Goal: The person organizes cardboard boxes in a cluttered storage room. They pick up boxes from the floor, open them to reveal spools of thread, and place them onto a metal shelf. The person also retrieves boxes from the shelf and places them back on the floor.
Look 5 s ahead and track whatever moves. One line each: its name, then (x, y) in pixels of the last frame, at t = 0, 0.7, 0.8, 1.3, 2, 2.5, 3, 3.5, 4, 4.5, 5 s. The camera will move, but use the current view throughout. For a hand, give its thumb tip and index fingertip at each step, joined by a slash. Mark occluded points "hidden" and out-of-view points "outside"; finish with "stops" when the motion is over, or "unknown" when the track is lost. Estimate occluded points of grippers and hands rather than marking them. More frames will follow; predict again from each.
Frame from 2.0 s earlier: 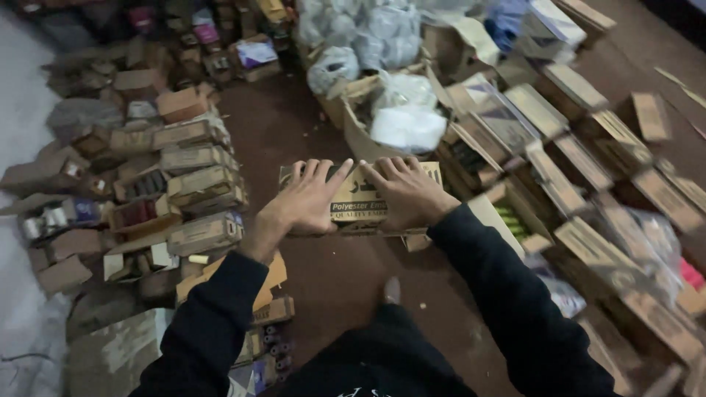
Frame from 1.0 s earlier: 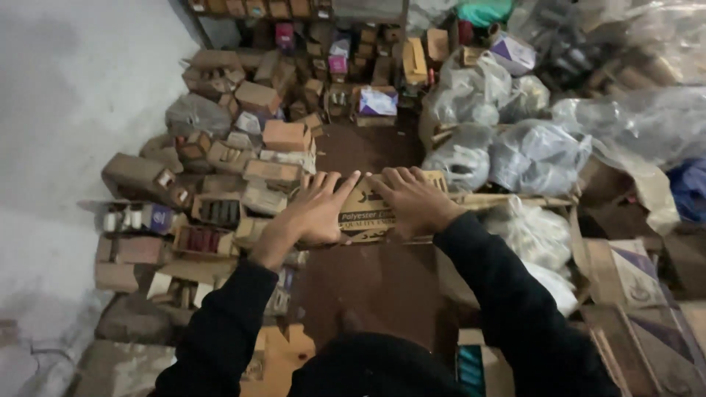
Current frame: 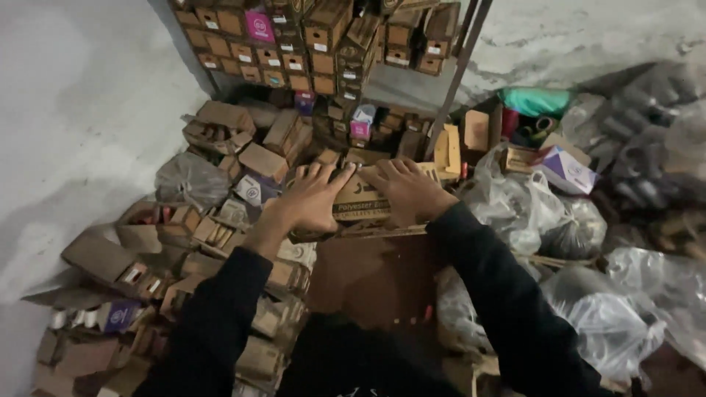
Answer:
black and tan Al Bader thread box: (364, 200) (344, 82) (345, 73) (347, 40) (352, 18) (355, 9) (355, 4) (353, 3) (356, 9) (355, 17) (356, 17)
left hand: (331, 227)/(352, 170) (322, 105)/(345, 70) (319, 94)/(343, 63) (328, 62)/(340, 38) (338, 41)/(341, 14) (351, 37)/(337, 10) (365, 24)/(337, 28) (330, 57)/(343, 42) (337, 58)/(346, 38) stops
right hand: (388, 225)/(359, 172) (361, 116)/(345, 69) (361, 107)/(345, 63) (364, 70)/(347, 35) (367, 51)/(345, 22) (355, 60)/(364, 24) (341, 56)/(369, 30) (345, 35)/(362, 27) (353, 40)/(365, 37) (353, 72)/(363, 64) (353, 65)/(371, 64)

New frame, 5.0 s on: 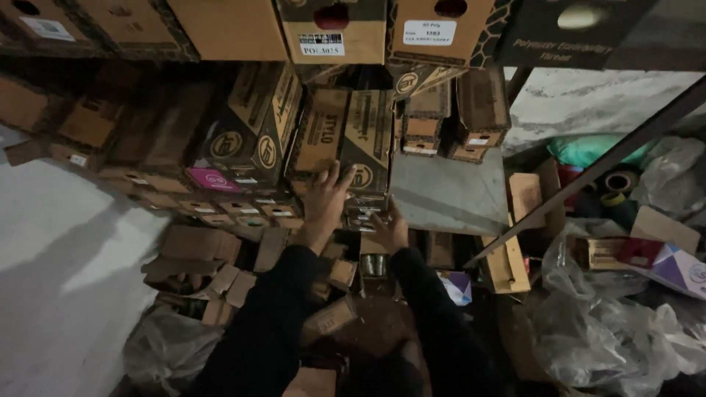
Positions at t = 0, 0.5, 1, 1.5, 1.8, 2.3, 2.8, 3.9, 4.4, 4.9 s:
left hand: (346, 196)/(353, 169) (348, 188)/(354, 162) (337, 191)/(349, 169) (337, 188)/(351, 166) (339, 187)/(350, 167) (345, 191)/(352, 165) (358, 195)/(350, 167) (351, 201)/(351, 170) (352, 208)/(348, 173) (417, 288)/(399, 247)
right hand: (372, 209)/(395, 192) (367, 208)/(383, 189) (370, 230)/(377, 211) (377, 243)/(382, 219) (373, 242)/(377, 215) (368, 238)/(379, 219) (430, 178)/(418, 187) (401, 201)/(375, 209) (381, 228)/(399, 192) (447, 296)/(475, 262)

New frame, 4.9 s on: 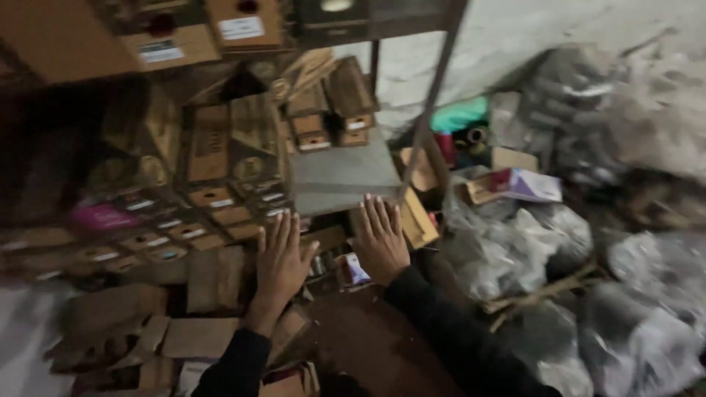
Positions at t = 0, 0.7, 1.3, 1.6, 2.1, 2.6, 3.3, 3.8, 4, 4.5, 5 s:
left hand: (320, 242)/(297, 215) (565, 348)/(558, 297) outside outside outside unknown
right hand: (349, 244)/(358, 205) (572, 375)/(643, 369) outside outside unknown

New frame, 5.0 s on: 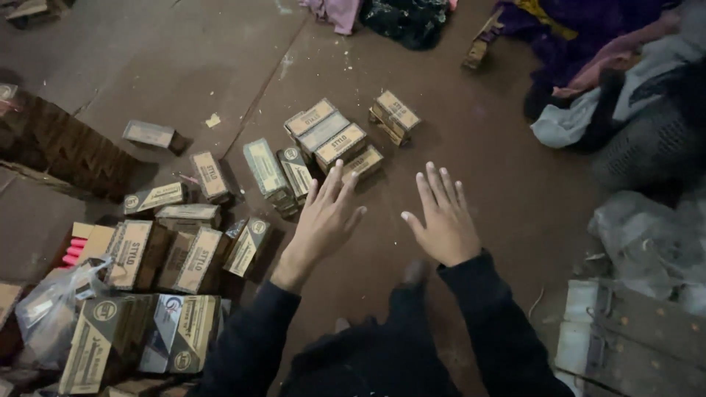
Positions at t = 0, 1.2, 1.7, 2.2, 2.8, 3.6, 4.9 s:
grey-green patterned Al Bader thread box: (266, 170) (266, 170) (266, 170) (266, 170) (266, 170) (270, 173) (281, 180)
left hand: (366, 210)/(357, 175) (371, 131)/(351, 114) (307, 164)/(284, 146) (311, 193)/(291, 181) (278, 200)/(261, 194) (269, 192)/(270, 194) (287, 201)/(280, 194)
right hand: (403, 214)/(419, 176) (388, 126)/(382, 100) (336, 146)/(329, 122) (323, 186)/(311, 168) (289, 202)/(281, 187) (285, 199)/(272, 186) (302, 179)/(290, 166)

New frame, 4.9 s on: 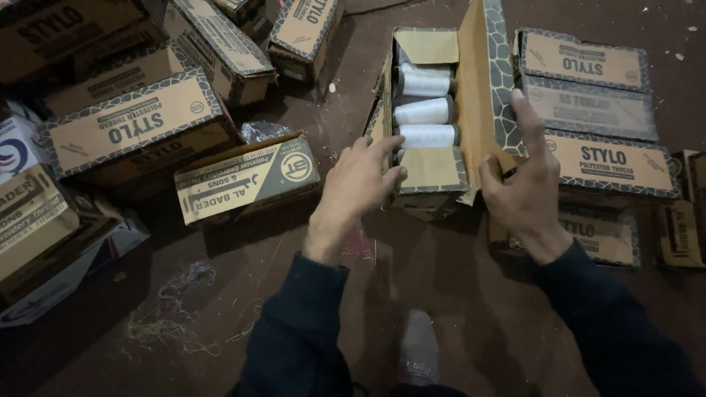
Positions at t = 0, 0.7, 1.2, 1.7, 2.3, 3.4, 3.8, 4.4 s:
grey-green patterned Al Bader thread box: (430, 112) (428, 114) (426, 101) (428, 100) (421, 99) (420, 103) (417, 106) (420, 111)
left hand: (401, 170)/(400, 141) (402, 162)/(398, 142) (385, 164)/(394, 135) (391, 124)/(392, 103) (400, 81)/(388, 56) (387, 108)/(380, 84) (394, 118)/(386, 83) (382, 135)/(384, 111)
right hand: (495, 156)/(519, 88) (419, 179)/(443, 116) (386, 174)/(398, 136) (377, 173)/(396, 143) (359, 176)/(381, 124) (400, 153)/(387, 139) (399, 125)/(404, 103) (399, 90)/(414, 63)

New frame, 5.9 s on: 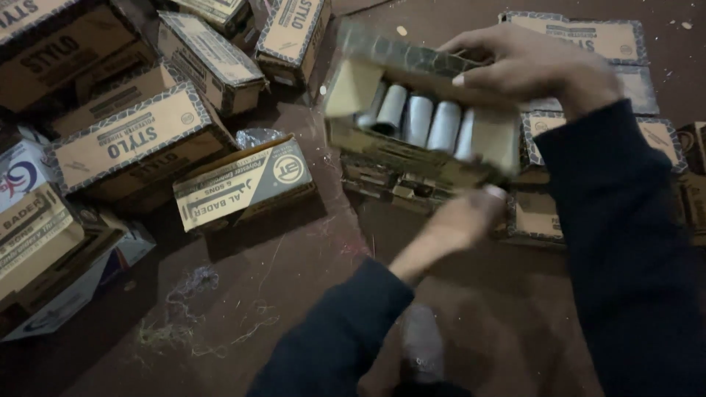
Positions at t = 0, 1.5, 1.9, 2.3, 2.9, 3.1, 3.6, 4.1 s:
grey-green patterned Al Bader thread box: (421, 119) (414, 111) (415, 113) (409, 115) (413, 116) (420, 117) (441, 112) (421, 112)
left hand: (498, 193)/(495, 228) (402, 128)/(403, 110) (372, 132)/(364, 87) (300, 113)/(295, 66) (350, 119)/(308, 87) (345, 119)/(300, 86) (399, 156)/(403, 106) (405, 144)/(402, 118)
right hand: (461, 82)/(439, 62) (482, 86)/(480, 60) (402, 146)/(394, 116) (408, 133)/(407, 130) (486, 89)/(505, 50) (497, 81)/(515, 46) (516, 97)/(504, 73) (490, 127)/(477, 104)

